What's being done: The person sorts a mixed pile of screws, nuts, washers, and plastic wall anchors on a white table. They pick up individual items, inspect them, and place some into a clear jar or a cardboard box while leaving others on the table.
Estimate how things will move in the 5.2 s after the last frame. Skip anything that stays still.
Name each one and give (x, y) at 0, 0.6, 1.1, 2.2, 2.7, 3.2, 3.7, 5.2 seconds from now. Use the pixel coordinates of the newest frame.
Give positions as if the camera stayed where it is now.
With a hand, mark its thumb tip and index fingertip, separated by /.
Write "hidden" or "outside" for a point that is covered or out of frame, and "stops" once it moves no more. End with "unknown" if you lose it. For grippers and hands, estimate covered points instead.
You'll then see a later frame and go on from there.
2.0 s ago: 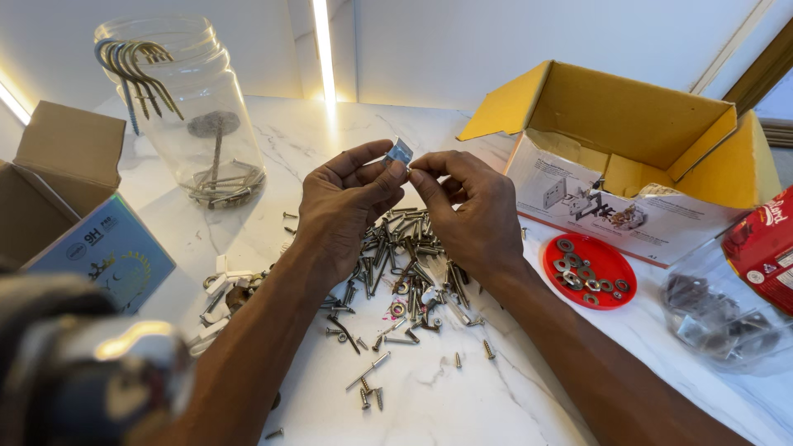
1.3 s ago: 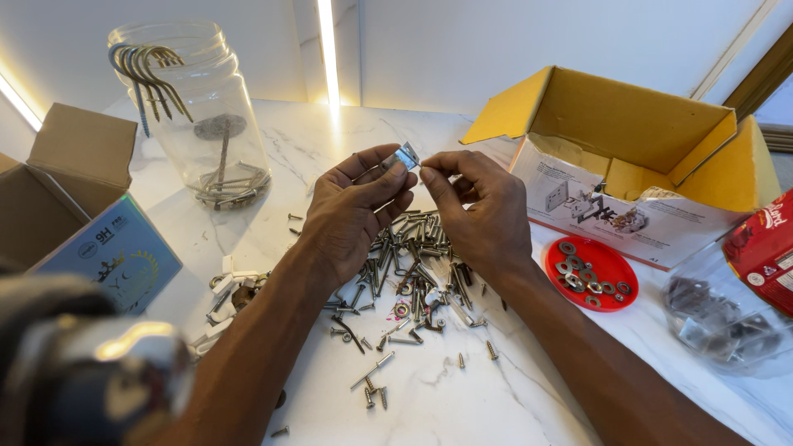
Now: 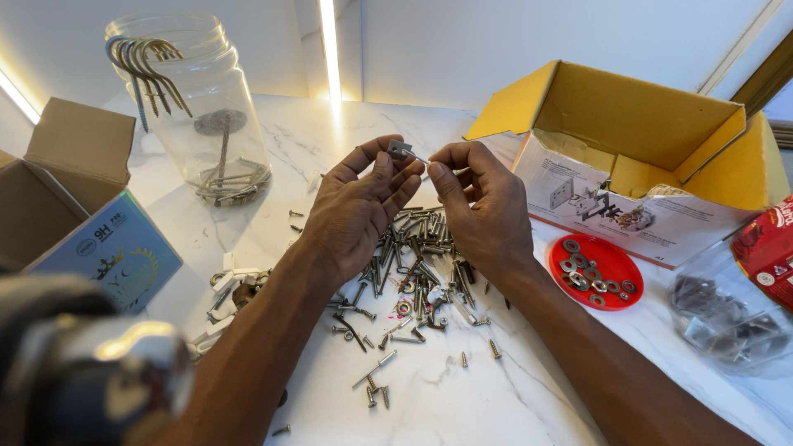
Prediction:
small metal angle bracket: (399, 150) (386, 187) (394, 173) (404, 154) (388, 146) (393, 151) (400, 155) (400, 151)
thin metal nail: (420, 159) (412, 161) (407, 168) (425, 152) (414, 165) (412, 173) (416, 168) (421, 158)
left hand: (385, 153)/(400, 145) (382, 179)/(376, 125) (400, 186)/(389, 117) (402, 167)/(403, 138) (384, 152)/(389, 126) (388, 158)/(394, 133) (391, 160)/(398, 139) (380, 146)/(402, 156)
right hand: (431, 168)/(433, 166) (426, 172)/(428, 170) (418, 176)/(419, 175) (439, 163)/(434, 168) (430, 172)/(429, 173) (426, 180)/(423, 180) (427, 171)/(424, 172) (436, 164)/(433, 163)

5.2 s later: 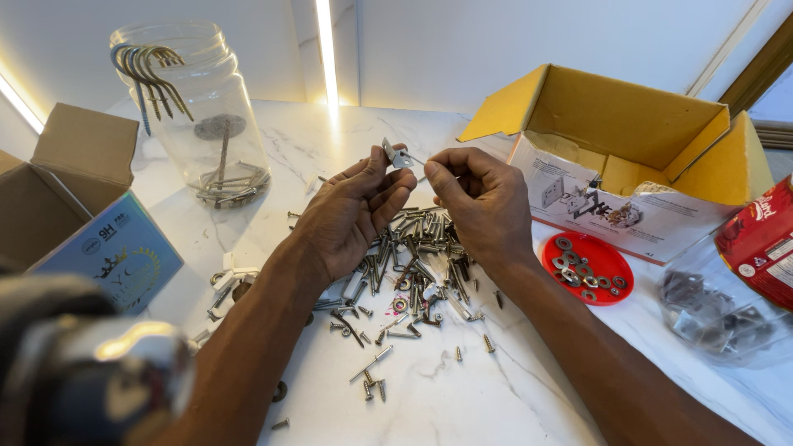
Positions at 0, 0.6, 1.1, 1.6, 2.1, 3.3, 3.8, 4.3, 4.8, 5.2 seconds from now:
small metal angle bracket: (395, 154) (407, 163) (408, 164) (402, 156) (404, 154) (407, 158) stops
thin metal nail: (415, 160) (416, 163) (419, 164) (408, 171) (404, 174) (408, 173) (416, 163) (420, 158) (415, 167) (434, 148)
left hand: (375, 149)/(397, 158) (389, 158)/(410, 160) (393, 160)/(408, 163) (388, 162)/(401, 149) (388, 163)/(402, 144) (390, 164)/(406, 151) (394, 165)/(411, 151) (395, 167)/(411, 151) (396, 166)/(410, 152) (389, 160)/(406, 151)
right hand: (430, 165)/(427, 165) (430, 169)/(429, 170) (429, 169)/(430, 170) (422, 177)/(419, 179) (418, 181)/(412, 180) (418, 178)/(415, 179) (428, 171)/(425, 172) (433, 165)/(432, 167) (426, 174)/(424, 176) (450, 158)/(447, 160)

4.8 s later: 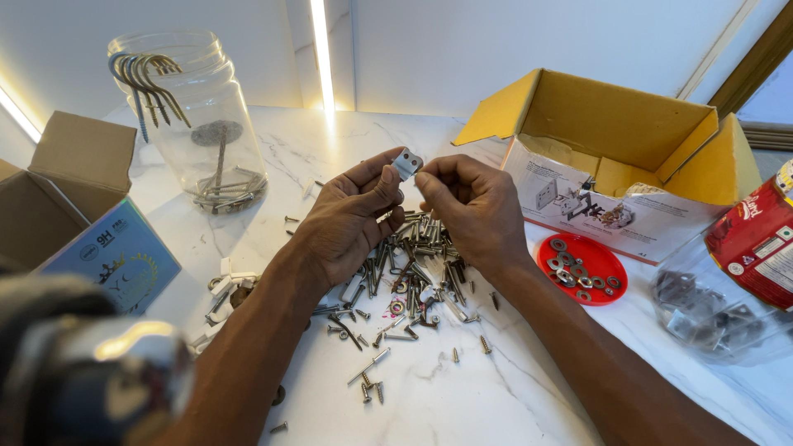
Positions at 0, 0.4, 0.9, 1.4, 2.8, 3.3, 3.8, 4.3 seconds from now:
thin metal nail: (411, 172) (430, 153) (413, 161) (409, 164) (413, 166) (417, 160) (406, 170) (402, 180)
left hand: (393, 171)/(407, 157) (386, 165)/(403, 156) (396, 172)/(396, 159) (396, 172)/(392, 149) (398, 174)/(401, 126) (393, 180)/(392, 130) (392, 177)/(384, 128) (394, 172)/(391, 134)
right hand: (423, 178)/(421, 180) (446, 162)/(443, 164) (431, 171)/(428, 175) (426, 174)/(423, 174) (429, 174)/(423, 175) (434, 169)/(430, 170) (424, 180)/(420, 181) (415, 188)/(414, 185)

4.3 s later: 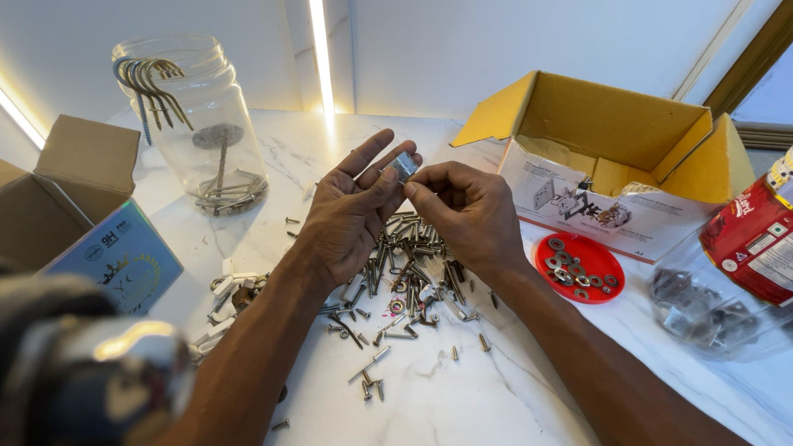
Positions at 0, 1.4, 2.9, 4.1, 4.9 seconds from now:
small metal angle bracket: (403, 167) (552, 186) hidden hidden hidden
thin metal nail: (400, 182) (535, 217) hidden (441, 171) hidden
left hand: (392, 174)/(389, 137) (534, 199)/(540, 141) outside (451, 140)/(459, 131) (389, 180)/(401, 180)
right hand: (413, 190)/(412, 186) (553, 205)/(562, 175) outside (486, 211)/(487, 198) (449, 207)/(433, 198)

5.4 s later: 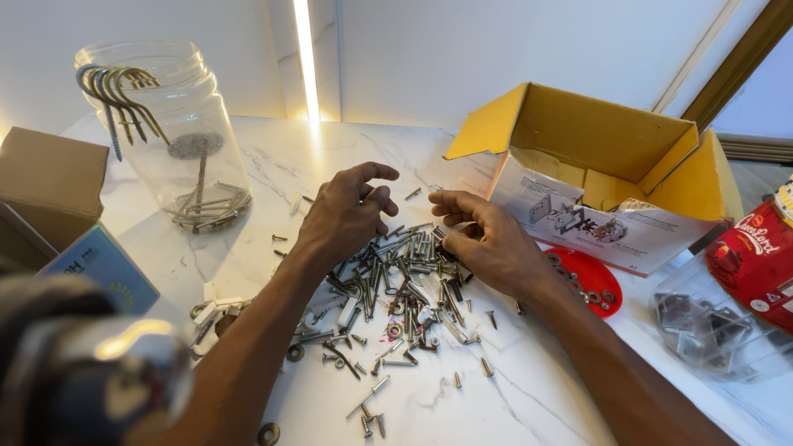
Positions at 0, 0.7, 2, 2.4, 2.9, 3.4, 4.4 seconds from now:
thin metal nail: hidden hidden hidden (416, 185) hidden hidden (439, 199)
long silver bolt: hidden hidden hidden (435, 175) (425, 194) stops
left hand: (386, 190)/(393, 178) (386, 193)/(392, 187) (395, 194)/(396, 188) (427, 204)/(428, 171) (433, 220)/(437, 171) stops
right hand: (446, 237)/(432, 199) (424, 257)/(416, 235) (425, 214)/(416, 212) (452, 161)/(437, 178) (445, 176)/(432, 195) (448, 180)/(433, 194) (451, 183)/(440, 186)

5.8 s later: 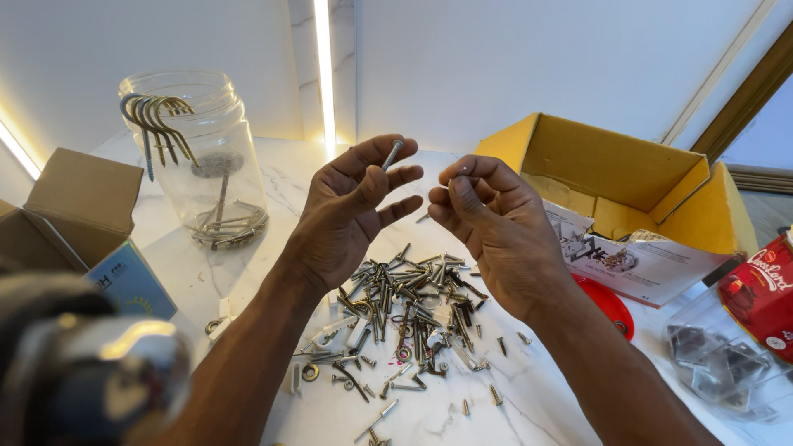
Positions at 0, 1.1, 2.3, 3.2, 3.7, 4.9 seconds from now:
thin metal nail: (463, 171) (381, 171) (379, 179) (388, 176) (415, 164) (408, 174)
long silver bolt: (392, 155) (386, 157) (395, 165) (393, 168) (400, 169) (407, 172)
left hand: (376, 170)/(399, 144) (363, 180)/(400, 139) (379, 185)/(407, 153) (371, 184)/(407, 155) (377, 188)/(413, 162) (381, 183)/(419, 165)
right hand: (460, 178)/(452, 176) (403, 195)/(404, 177) (401, 208)/(404, 197) (406, 202)/(408, 191) (429, 180)/(430, 174) (422, 191)/(423, 188)

